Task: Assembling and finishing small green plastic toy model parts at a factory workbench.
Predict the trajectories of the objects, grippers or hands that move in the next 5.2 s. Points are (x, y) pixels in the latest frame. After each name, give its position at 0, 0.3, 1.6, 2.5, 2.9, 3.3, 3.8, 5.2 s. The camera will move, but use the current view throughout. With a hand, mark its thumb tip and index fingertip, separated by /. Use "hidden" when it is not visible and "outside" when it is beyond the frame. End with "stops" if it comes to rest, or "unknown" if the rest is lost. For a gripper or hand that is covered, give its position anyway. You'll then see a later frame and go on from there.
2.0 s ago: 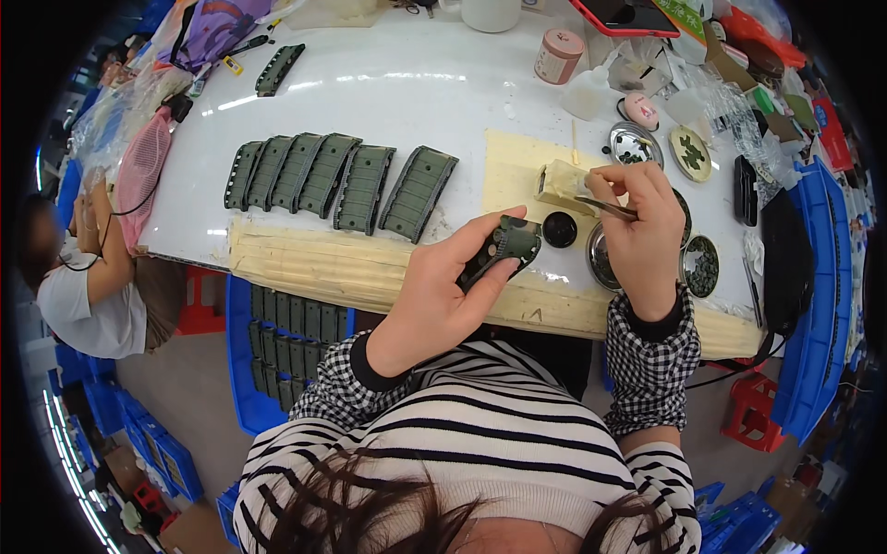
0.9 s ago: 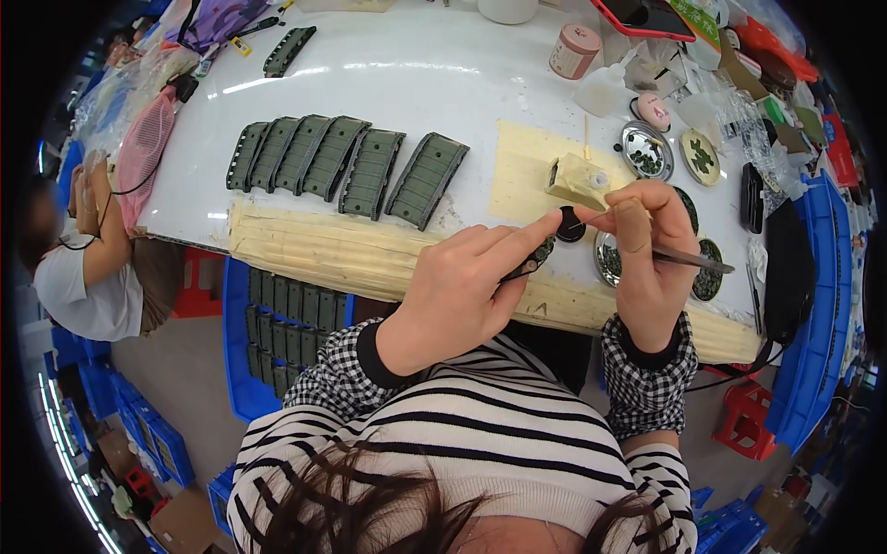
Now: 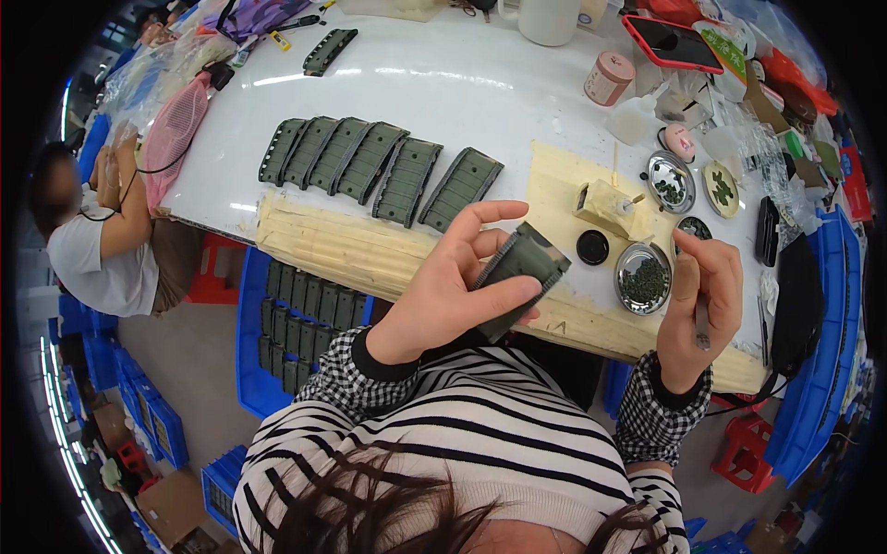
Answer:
green curved plastic model hull: (521, 277) (360, 214) hidden (258, 158) stops
green curved plastic model hull: (328, 51) (328, 51) (288, 57) (544, 264) (540, 262) (531, 271) (531, 273) (556, 274)
metal tweezers: (700, 305) (689, 306) (703, 355) (690, 319) (691, 320) (682, 303) (675, 296) (653, 313)
left hand: (532, 283)/(527, 214) (392, 211)/(371, 171) (315, 29)/(305, 32) (543, 267)/(558, 220) (550, 265)/(555, 213) (548, 270)/(540, 190) (544, 262)/(558, 272) (565, 261)/(576, 272)
right hand: (677, 252)/(680, 234) (667, 257)/(664, 245) (731, 364)/(669, 316) (667, 298)/(660, 283) (668, 298)/(662, 285) (648, 284)/(647, 276) (643, 281)/(645, 272) (617, 292)/(603, 273)

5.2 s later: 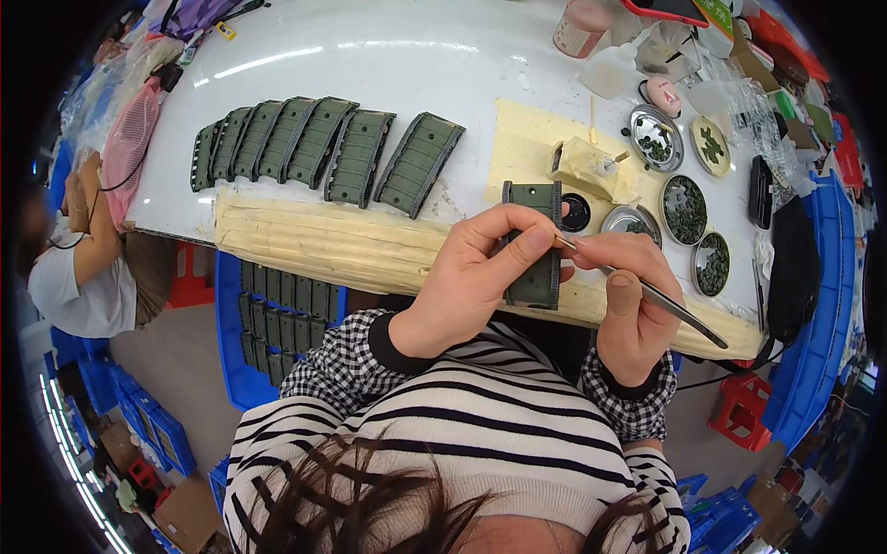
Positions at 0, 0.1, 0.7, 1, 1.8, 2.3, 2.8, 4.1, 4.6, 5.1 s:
green curved plastic model hull: (532, 245) (531, 246) (523, 239) (485, 233) (480, 219) (489, 229) (489, 229) (499, 251) stops
metal tweezers: (644, 289) (644, 290) (669, 274) (645, 255) (663, 301) (643, 297) (637, 298) (623, 367) (624, 377) (620, 380)
left hand: (540, 231)/(554, 243) (540, 230)/(554, 241) (524, 223)/(517, 161) (497, 234)/(506, 178) (479, 207)/(483, 172) (491, 215)/(500, 188) (492, 216)/(502, 193) (497, 241)/(507, 189) (503, 241)/(513, 202) (501, 240)/(514, 200)
right hand: (602, 266)/(585, 245) (602, 263)/(585, 243) (633, 248)/(606, 232) (604, 227)/(591, 217) (635, 281)/(604, 258) (602, 279)/(579, 257) (597, 278)/(575, 260) (565, 366)/(571, 315) (573, 356)/(570, 322) (564, 362)/(564, 324)

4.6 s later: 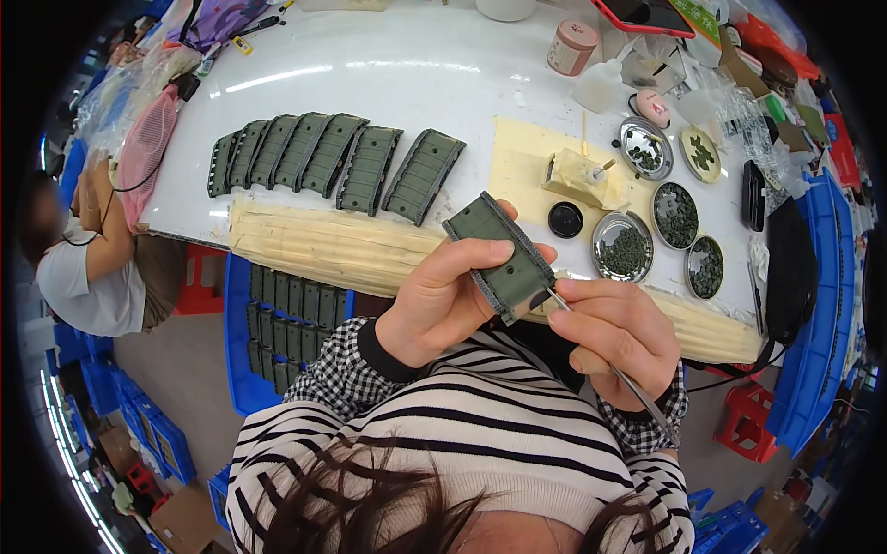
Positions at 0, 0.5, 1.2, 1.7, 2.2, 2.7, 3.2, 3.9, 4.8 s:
green curved plastic model hull: (500, 258) (500, 258) (503, 239) (517, 249) (525, 254) (550, 275) (545, 266) (537, 253) (469, 222)
metal tweezers: (614, 366) (610, 369) (661, 270) (659, 266) (672, 284) (645, 310) (652, 278) (653, 263) (632, 248)
left hand: (499, 243)/(509, 210) (497, 243)/(509, 208) (516, 233)/(518, 195) (527, 246)/(537, 209) (523, 233)/(538, 246) (542, 239)/(557, 270) (544, 248)/(555, 268) (530, 235)/(553, 249) (478, 221)/(473, 170)
right hand: (564, 348)/(560, 314) (557, 356)/(554, 316) (626, 251)/(625, 245) (625, 248)/(620, 242) (633, 260)/(623, 245) (586, 300)/(583, 264) (612, 260)/(583, 256) (626, 245)/(590, 248) (592, 226)/(584, 219)

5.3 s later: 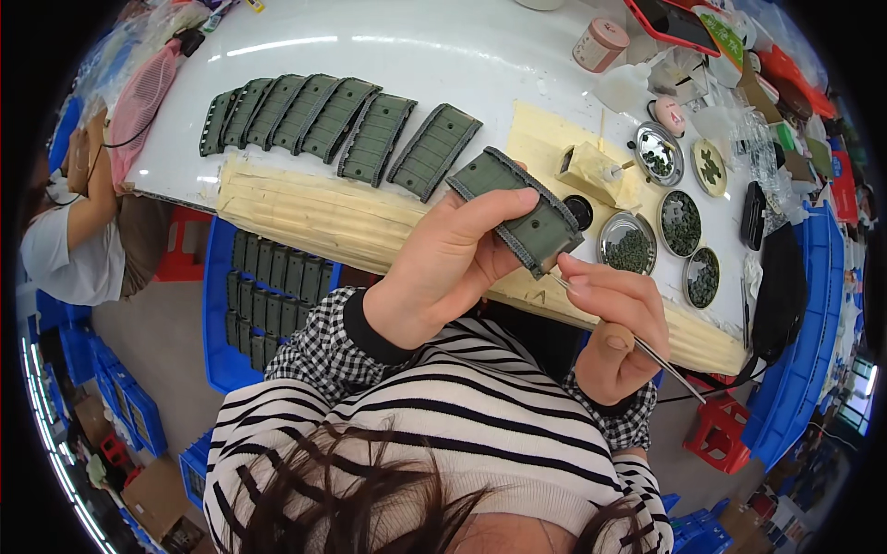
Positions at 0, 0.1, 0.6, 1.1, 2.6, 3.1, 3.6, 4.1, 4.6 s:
green curved plastic model hull: (516, 211) (517, 212) (516, 210) (515, 210) hidden (521, 215) (531, 148) (542, 149) (545, 192)
metal tweezers: (629, 335) (628, 334) (628, 333) (624, 334) (608, 360) (635, 355) (693, 347) (671, 342) (642, 357)
right hand: (596, 326)/(571, 289) (592, 321)/(570, 284) (586, 313)/(570, 279) (580, 307)/(567, 278) (551, 332)/(557, 295) (605, 350)/(594, 298) (708, 378)/(684, 285) (679, 362)/(652, 272) (576, 336)/(605, 277)

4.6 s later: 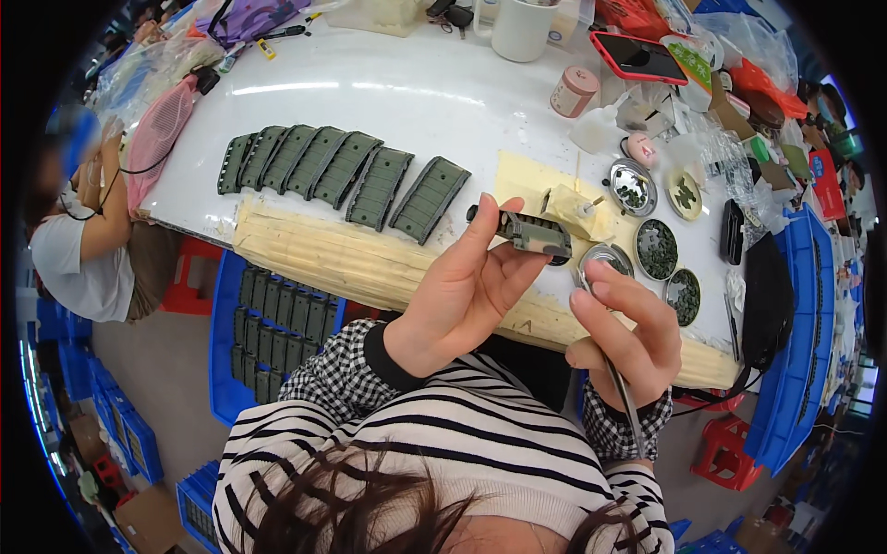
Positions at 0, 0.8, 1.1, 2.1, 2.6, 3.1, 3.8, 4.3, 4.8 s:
green curved plastic model hull: (524, 231) (513, 239) (511, 241) (509, 243) (506, 243) (505, 243) (504, 244) (516, 244) (515, 245)
metal tweezers: (613, 363) (600, 363) (601, 363) (601, 362) (599, 364) (594, 364) (586, 371) (601, 383) (592, 385)
left hand: (470, 196)/(528, 208) (464, 207)/(509, 191) (461, 211)/(503, 190) (462, 210)/(499, 190) (460, 215)/(495, 190) unknown
right hand: (553, 350)/(572, 296) (544, 345)/(566, 292) (544, 345)/(566, 292) (546, 345)/(564, 290) (541, 346)/(562, 294) (547, 336)/(558, 291) (562, 328)/(556, 295) (540, 372)/(563, 321) (542, 353)/(551, 319)

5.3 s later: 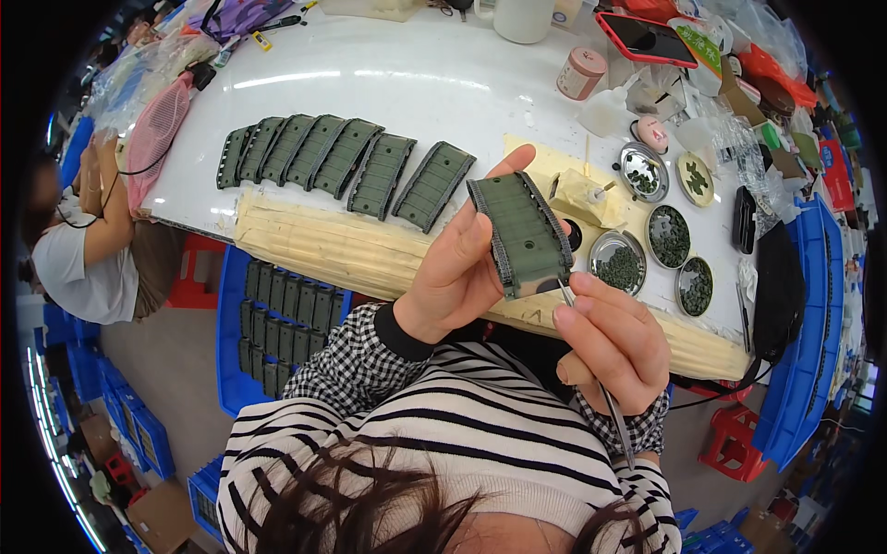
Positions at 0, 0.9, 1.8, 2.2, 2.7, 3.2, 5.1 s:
green curved plastic model hull: (521, 234) (523, 178) (531, 198) (533, 204) (533, 210) (502, 203) (436, 228)
metal tweezers: (601, 381) (648, 365) (665, 324) (660, 316) (653, 329) (732, 305) hidden
left hand: (472, 206)/(522, 157) (474, 154)/(536, 163) (494, 182)/(503, 123) (502, 187)/(507, 128) (500, 191)/(514, 138) (451, 179)/(480, 132) (362, 212)/(437, 146)
right hand: (551, 346)/(560, 311) (627, 347)/(627, 298) (655, 321)/(627, 251) (637, 307)/(617, 249) (608, 300)/(604, 263) (746, 296)/(683, 232) unknown

